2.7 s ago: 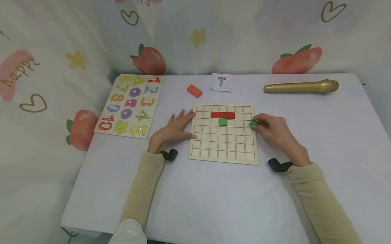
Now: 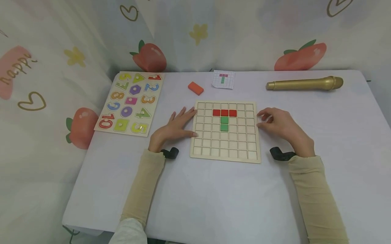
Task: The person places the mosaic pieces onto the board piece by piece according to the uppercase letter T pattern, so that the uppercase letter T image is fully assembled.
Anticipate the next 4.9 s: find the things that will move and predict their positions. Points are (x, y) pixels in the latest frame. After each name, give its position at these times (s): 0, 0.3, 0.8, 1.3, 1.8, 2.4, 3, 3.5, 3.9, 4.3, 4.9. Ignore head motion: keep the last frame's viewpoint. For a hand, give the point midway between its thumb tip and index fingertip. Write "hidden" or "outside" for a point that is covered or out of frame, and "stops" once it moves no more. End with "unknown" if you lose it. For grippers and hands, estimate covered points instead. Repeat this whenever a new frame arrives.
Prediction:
green square mosaic tile: hidden hidden hidden hidden hidden (283, 128) (278, 126) (266, 120) (255, 122) (244, 127) (233, 131)
right hand: (264, 120) (265, 121) (267, 124) (271, 123) (273, 122) (287, 126) (287, 128) (274, 121) (261, 120) (251, 126) (242, 131)

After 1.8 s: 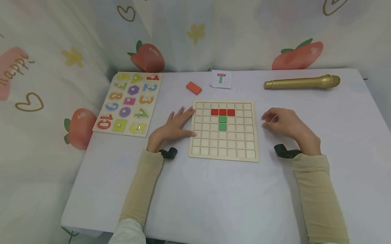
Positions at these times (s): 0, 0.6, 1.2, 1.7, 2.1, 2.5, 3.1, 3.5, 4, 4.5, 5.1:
green square mosaic tile: hidden (280, 126) (276, 125) (264, 119) (253, 121) (242, 126) (232, 130) (226, 132) (223, 135) stops
right hand: (271, 121) (285, 125) (284, 127) (272, 120) (259, 119) (249, 125) (240, 130) (234, 134) (231, 134) stops

